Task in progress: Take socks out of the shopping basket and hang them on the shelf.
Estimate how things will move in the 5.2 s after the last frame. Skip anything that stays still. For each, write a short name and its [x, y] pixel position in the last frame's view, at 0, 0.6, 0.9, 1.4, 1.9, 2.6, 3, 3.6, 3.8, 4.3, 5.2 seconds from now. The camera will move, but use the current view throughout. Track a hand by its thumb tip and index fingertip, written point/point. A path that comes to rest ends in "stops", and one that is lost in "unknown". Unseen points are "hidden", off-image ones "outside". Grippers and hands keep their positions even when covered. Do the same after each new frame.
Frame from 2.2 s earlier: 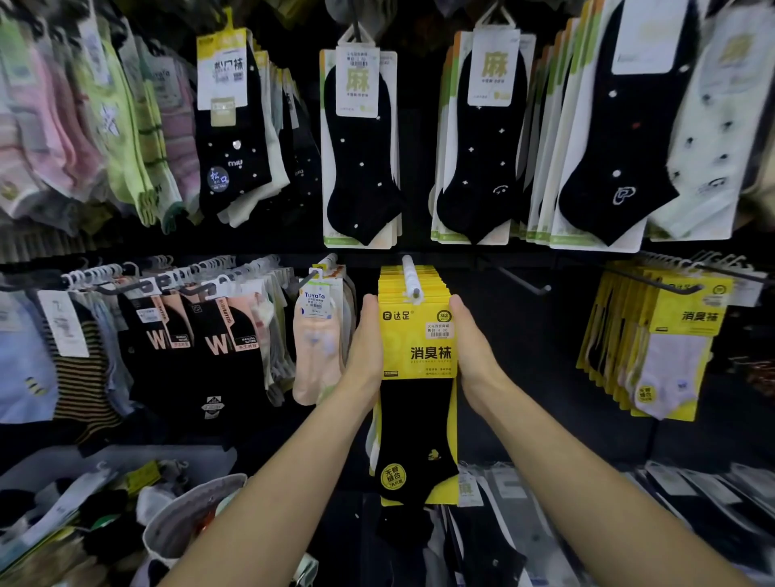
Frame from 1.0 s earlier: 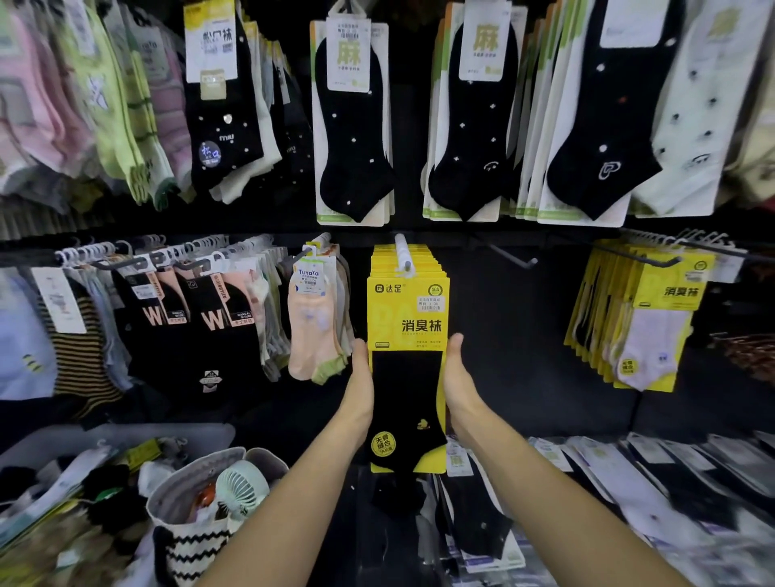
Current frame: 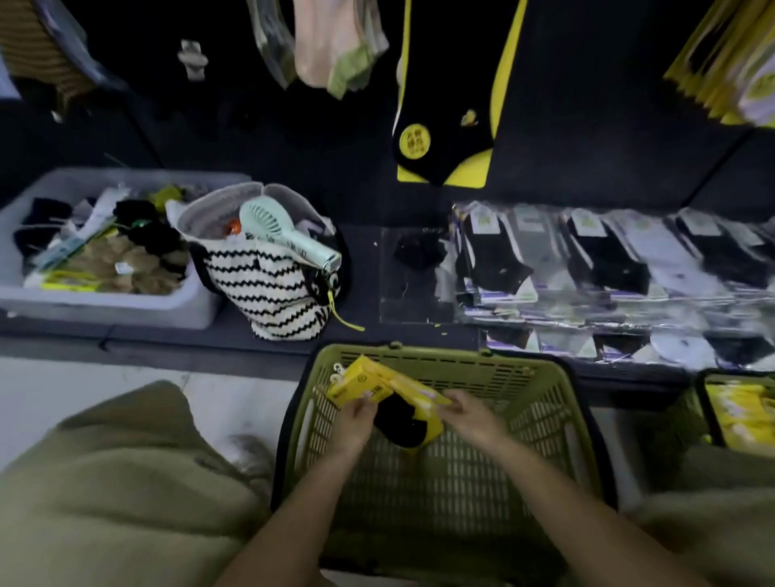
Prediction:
black socks on yellow card: [397, 405] [382, 392] [380, 389] [407, 403] [465, 349] [512, 114] [485, 6] [462, 5] [471, 18] outside hidden
white socks on yellow card: hidden hidden hidden hidden hidden [396, 170] [364, 106] [332, 120] [348, 102] [422, 88] [462, 32]
left hand: [370, 403]/[376, 408] [365, 395]/[357, 389] [372, 400]/[363, 391] [409, 384]/[397, 365] [454, 289]/[441, 277] outside outside outside outside outside outside
right hand: [432, 409]/[438, 396] [369, 384]/[378, 360] [374, 389]/[384, 364] [425, 380]/[436, 368] [467, 295]/[488, 286] outside outside outside outside outside outside

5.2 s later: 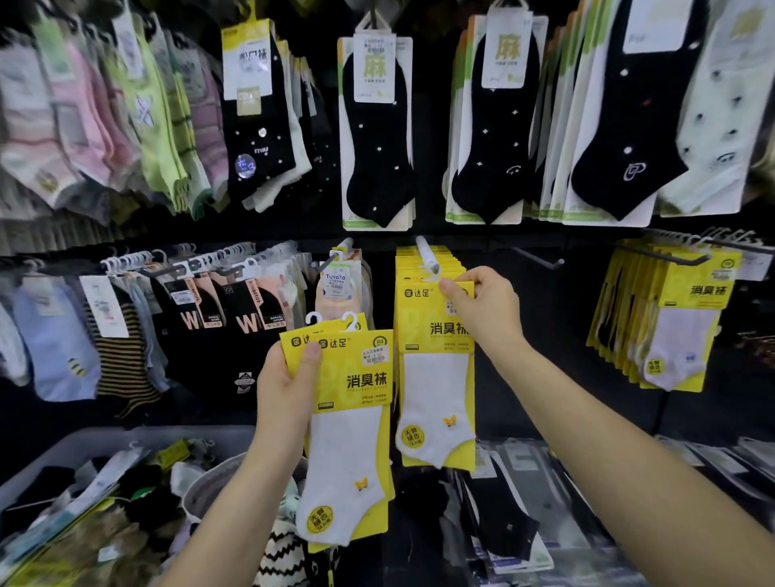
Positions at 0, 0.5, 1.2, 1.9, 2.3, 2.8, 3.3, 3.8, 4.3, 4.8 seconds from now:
white socks on yellow card: [436, 373] [444, 297] hidden hidden hidden hidden hidden hidden hidden hidden
white socks on yellow card: [346, 436] [423, 428] [443, 374] hidden hidden hidden hidden hidden hidden hidden
lilac socks on yellow card: hidden hidden [356, 415] [443, 387] [453, 382] [437, 375] stops
left hand: [310, 339]/[316, 338] [387, 328]/[396, 327] [329, 330]/[336, 333] [431, 295]/[432, 298] [424, 288]/[421, 306] [427, 300]/[404, 280] [418, 294]/[426, 281] [411, 263]/[429, 263] [384, 269]/[418, 266] [397, 250]/[404, 259]
right hand: [444, 275]/[458, 277] [448, 327]/[449, 330] [453, 280]/[464, 298] [468, 290]/[467, 298] [452, 276]/[460, 284] [450, 297]/[470, 282] [432, 317]/[450, 290] [464, 274]/[456, 260] [477, 271]/[439, 283] [462, 248]/[441, 253]

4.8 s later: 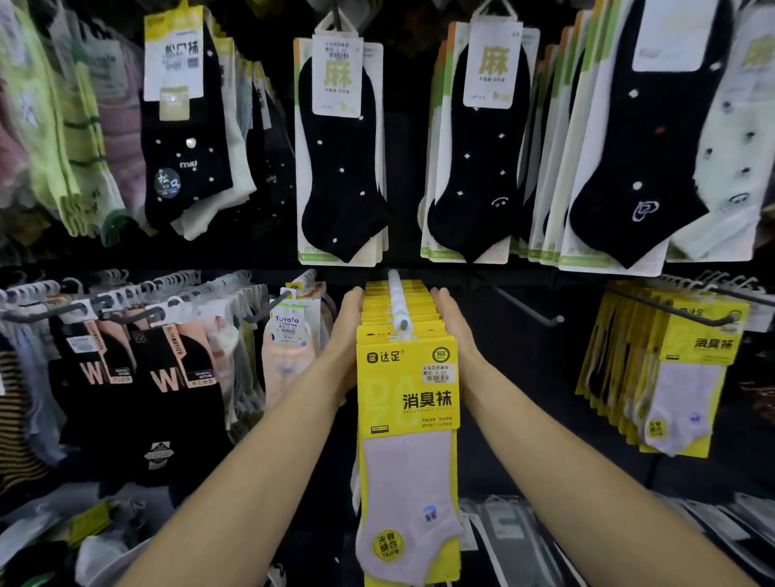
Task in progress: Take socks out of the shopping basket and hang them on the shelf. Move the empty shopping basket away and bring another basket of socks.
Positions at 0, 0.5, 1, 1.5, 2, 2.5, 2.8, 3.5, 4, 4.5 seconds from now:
left hand: [362, 288]/[370, 300] [345, 330]/[392, 330] [346, 382]/[404, 385] [310, 422]/[356, 418] outside outside outside outside outside outside
right hand: [439, 289]/[414, 294] [472, 336]/[430, 331] [461, 373]/[423, 375] [480, 422]/[442, 413] outside outside outside outside outside outside

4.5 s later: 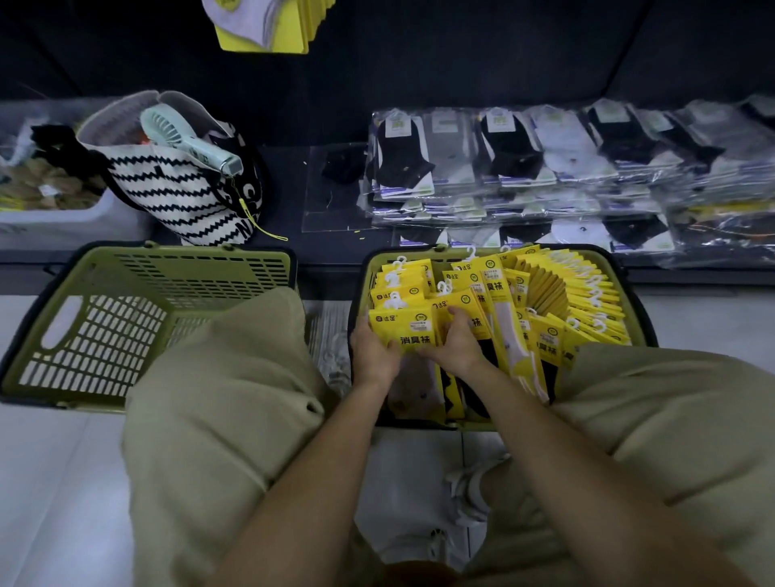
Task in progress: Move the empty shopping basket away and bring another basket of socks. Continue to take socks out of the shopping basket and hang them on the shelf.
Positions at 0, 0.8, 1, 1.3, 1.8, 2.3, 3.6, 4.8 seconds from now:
lilac socks on yellow card: [409, 361] [438, 358] [433, 353] [440, 337] [439, 343] [453, 257] outside outside
left hand: [393, 342]/[376, 309] [390, 307]/[408, 307] [398, 296]/[413, 307] [405, 282]/[409, 281] [425, 314]/[418, 290] [450, 207]/[450, 202] outside outside
right hand: [413, 350]/[446, 310] [435, 337]/[456, 317] [431, 332]/[452, 314] [443, 311]/[467, 292] [439, 320]/[460, 294] [454, 215]/[468, 194] outside outside

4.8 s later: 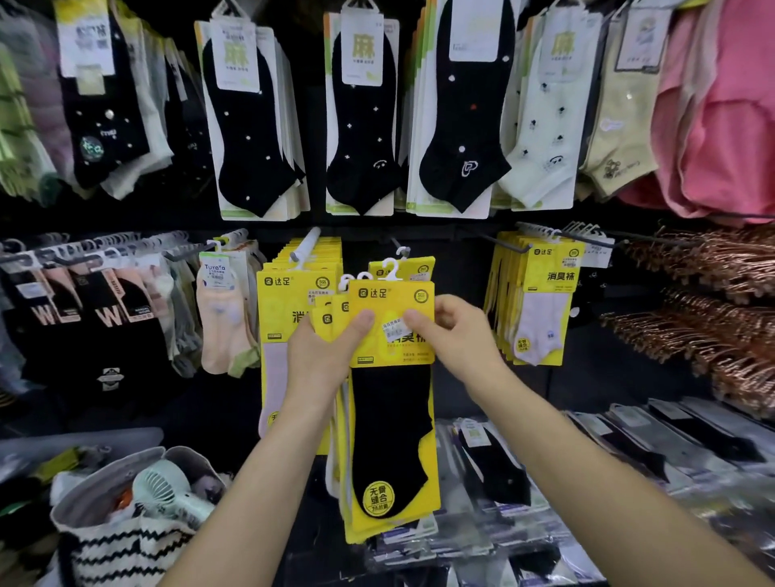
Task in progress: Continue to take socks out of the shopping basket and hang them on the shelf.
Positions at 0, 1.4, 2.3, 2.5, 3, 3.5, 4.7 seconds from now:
black socks on yellow card: [394, 399] [407, 272] hidden hidden hidden hidden hidden
grey socks on yellow card: hidden [407, 393] [408, 334] [411, 279] [411, 279] hidden hidden
cream socks on yellow card: hidden hidden [367, 395] [381, 394] [414, 382] [415, 347] hidden
grey socks on yellow card: hidden hidden hidden hidden [369, 400] [352, 401] [419, 347]
left hand: [372, 306]/[345, 300] [374, 309]/[361, 306] [335, 301]/[332, 299] [359, 300]/[348, 292] [361, 301]/[369, 300] [311, 301]/[319, 298] [301, 287]/[309, 299]
right hand: [402, 311]/[410, 312] [406, 313]/[412, 312] [422, 285]/[440, 289] [391, 313]/[414, 315] [422, 312]/[436, 315] [419, 282]/[424, 277] [427, 273]/[427, 273]

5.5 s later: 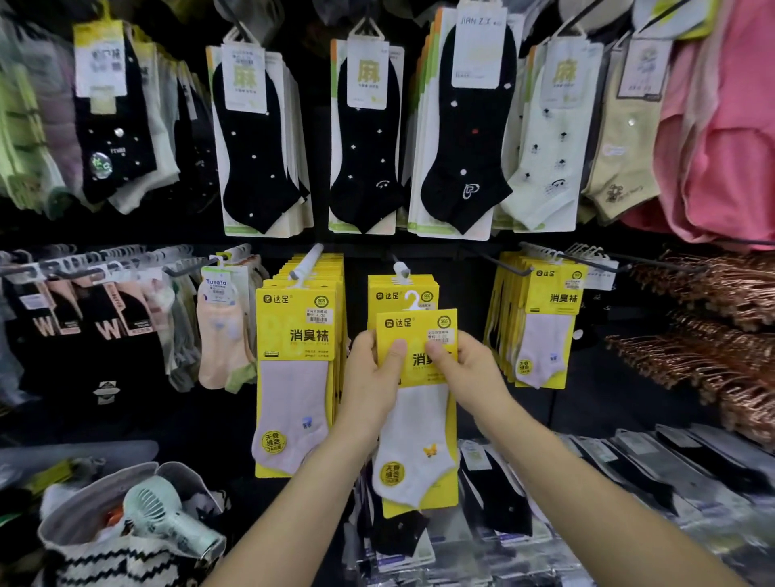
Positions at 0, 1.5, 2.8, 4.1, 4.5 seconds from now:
white socks on yellow card: [415, 409] [394, 412] stops
left hand: [401, 339]/[397, 328] outside outside outside outside
right hand: [429, 337]/[424, 332] outside outside outside outside

